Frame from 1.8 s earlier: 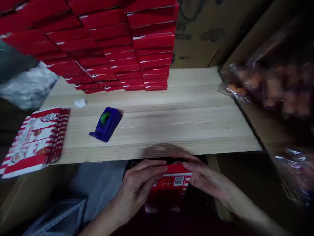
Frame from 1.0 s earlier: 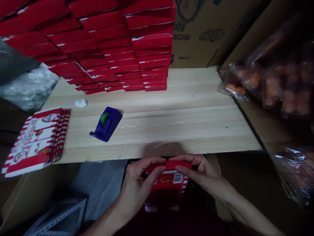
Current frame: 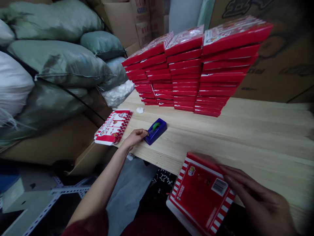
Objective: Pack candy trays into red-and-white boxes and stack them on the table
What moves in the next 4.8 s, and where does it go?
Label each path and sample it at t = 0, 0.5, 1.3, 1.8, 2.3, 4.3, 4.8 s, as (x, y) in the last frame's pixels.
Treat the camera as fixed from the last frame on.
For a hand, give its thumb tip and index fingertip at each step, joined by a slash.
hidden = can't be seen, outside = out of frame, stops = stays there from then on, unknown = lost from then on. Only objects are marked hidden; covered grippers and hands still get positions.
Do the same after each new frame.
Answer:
red-and-white candy box: (201, 195) (188, 188) (196, 188) (199, 188) (209, 183) (195, 138) (197, 151)
clear-wrapped candy tray: hidden hidden hidden hidden hidden (156, 178) (143, 162)
clear-wrapped candy tray: hidden hidden hidden hidden hidden (169, 192) (249, 108)
left hand: (150, 132)/(148, 136) (145, 136)/(144, 139) (194, 166)/(172, 143) (190, 166)/(203, 166) (197, 171)/(197, 157) (145, 172)/(145, 167) (141, 163)/(137, 159)
right hand: (228, 181)/(222, 171) (211, 173)/(207, 165) (214, 191)/(205, 177) (215, 179)/(207, 171) (244, 163)/(237, 157) (197, 162)/(189, 143) (197, 170)/(183, 139)

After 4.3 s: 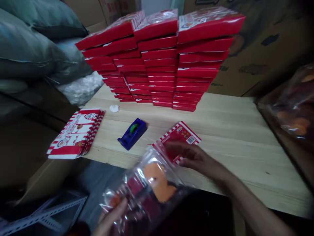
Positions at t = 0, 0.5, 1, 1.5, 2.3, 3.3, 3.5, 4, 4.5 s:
red-and-white candy box: (178, 141) (179, 151) (191, 158) (191, 162) (179, 169) (180, 214) (181, 200) (186, 207) (185, 210)
clear-wrapped candy tray: (137, 193) (120, 177) (136, 175) (148, 173) (153, 166) hidden hidden hidden hidden
clear-wrapped candy tray: (155, 200) (222, 103) stops
left hand: (123, 192)/(124, 181) (117, 181)/(113, 174) (135, 177)/(132, 167) (145, 172)/(147, 172) (156, 158)/(155, 160) (170, 187)/(163, 162) (167, 185)/(164, 167) (163, 177)/(169, 170) (175, 186)/(173, 175)
right hand: (181, 169)/(171, 147) (180, 169)/(165, 140) (185, 176)/(179, 142) (186, 182)/(174, 149) (170, 181)/(171, 152) (197, 185)/(194, 174) (196, 183)/(191, 172) (197, 192)/(195, 197) (195, 197)/(193, 201)

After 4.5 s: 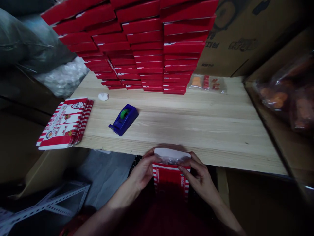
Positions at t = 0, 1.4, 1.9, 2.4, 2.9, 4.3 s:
red-and-white candy box: (171, 177) hidden hidden (168, 192) (167, 198) (166, 194)

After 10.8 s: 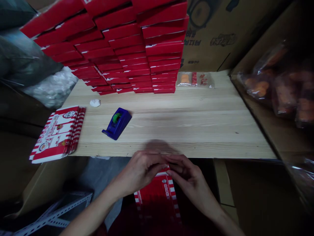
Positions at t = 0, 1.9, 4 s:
red-and-white candy box: (157, 197) (168, 130) outside
red-and-white candy box: (55, 133) (55, 133) (50, 138)
left hand: (167, 166)/(173, 168) (103, 135)/(106, 134) (52, 113)/(46, 101)
right hand: (169, 171)/(167, 159) (186, 137)/(178, 128) unknown

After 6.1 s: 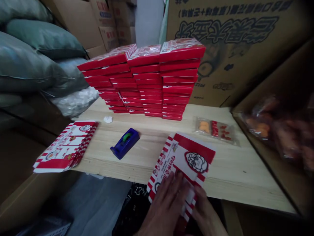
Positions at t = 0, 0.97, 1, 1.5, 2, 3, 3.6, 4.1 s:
red-and-white candy box: (179, 174) (175, 190) (173, 192) (168, 200) (170, 203) (170, 198) (171, 193) (167, 199)
left hand: (189, 228)/(188, 187) (160, 168)/(157, 153) (161, 170)/(157, 153) (168, 187)/(166, 180) (174, 198)/(175, 192) (166, 190)/(165, 180) (157, 175)/(154, 162) (153, 171)/(153, 164)
right hand: (190, 184)/(172, 178) (185, 199)/(173, 178) (182, 200)/(172, 182) (174, 201)/(169, 183) (170, 196)/(170, 189) (178, 186)/(175, 174) (177, 185)/(178, 167) (181, 185)/(184, 165)

